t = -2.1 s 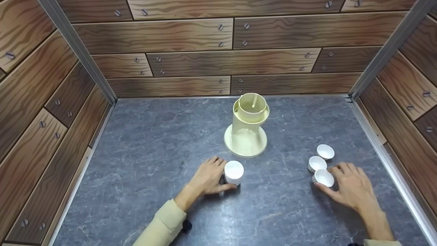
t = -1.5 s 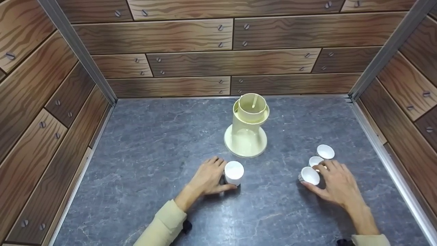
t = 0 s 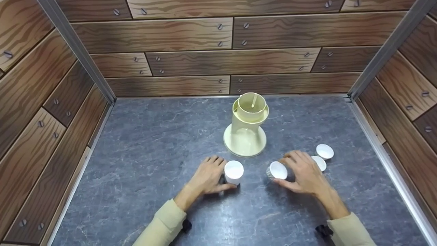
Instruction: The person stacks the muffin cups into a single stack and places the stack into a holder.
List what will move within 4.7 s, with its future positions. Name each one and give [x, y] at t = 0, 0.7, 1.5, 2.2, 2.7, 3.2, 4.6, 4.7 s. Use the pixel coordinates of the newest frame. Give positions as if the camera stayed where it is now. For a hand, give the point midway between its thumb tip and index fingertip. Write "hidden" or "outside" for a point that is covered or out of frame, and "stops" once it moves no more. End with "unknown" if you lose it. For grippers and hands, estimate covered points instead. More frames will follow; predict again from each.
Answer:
white paper muffin cup: [277, 171] [263, 169] [249, 165] [240, 164] [237, 165] [236, 168] stops
right hand: [280, 173] [267, 171] [254, 167] [245, 166] [241, 167] [239, 170] stops

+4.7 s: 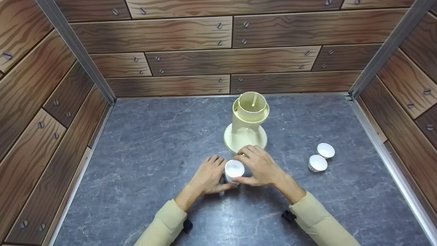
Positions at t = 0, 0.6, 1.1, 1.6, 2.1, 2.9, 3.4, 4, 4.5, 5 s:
right hand: [239, 171] [238, 171] [241, 170] [254, 168] [269, 168] [295, 166] [310, 167] [316, 166] stops

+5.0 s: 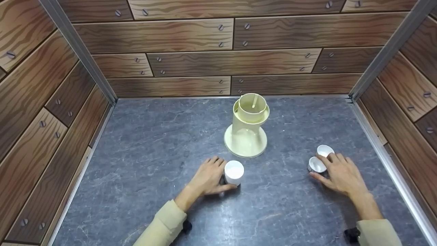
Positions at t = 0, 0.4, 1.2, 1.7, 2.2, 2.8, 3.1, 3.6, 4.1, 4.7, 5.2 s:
white paper muffin cup: [317, 165] [317, 164] [317, 167] [317, 169] [315, 168] [314, 168] [313, 168] [308, 167] [299, 165] [289, 164] [281, 163]
right hand: [316, 167] [317, 167] [318, 168] [317, 170] [317, 173] [313, 168] [311, 170] [307, 169] [298, 167] [288, 166] [280, 165]

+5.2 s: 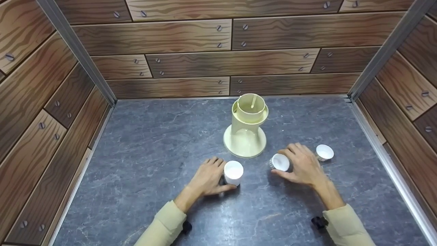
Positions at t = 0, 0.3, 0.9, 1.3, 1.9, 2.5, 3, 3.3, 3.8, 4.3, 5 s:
white paper muffin cup: [280, 163] [275, 162] [260, 161] [252, 162] [241, 166] [236, 168] stops
right hand: [280, 165] [276, 164] [261, 163] [253, 164] [242, 169] [237, 170] [235, 172] [234, 172] [236, 172] [249, 168] [274, 161]

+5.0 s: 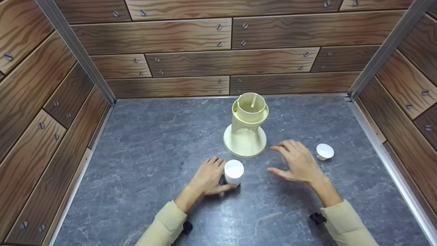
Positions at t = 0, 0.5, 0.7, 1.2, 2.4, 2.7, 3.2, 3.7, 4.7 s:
white paper muffin cup: [325, 152] [325, 152] [325, 152] [325, 152] [325, 152] [325, 152] [324, 152] [323, 154] [308, 154]
right hand: [274, 161] [292, 156] [297, 156] [309, 153] [321, 152] [323, 152] [324, 154] [323, 156] [308, 156]

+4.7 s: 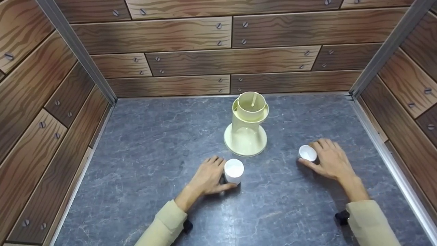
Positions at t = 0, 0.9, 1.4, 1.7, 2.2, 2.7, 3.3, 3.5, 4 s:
white paper muffin cup: [308, 153] [293, 156] [282, 156] [276, 156] [267, 155] [257, 157] [245, 163] [243, 164] [238, 167]
right hand: [308, 155] [294, 158] [284, 159] [278, 158] [269, 157] [259, 160] [247, 165] [246, 166] [240, 169]

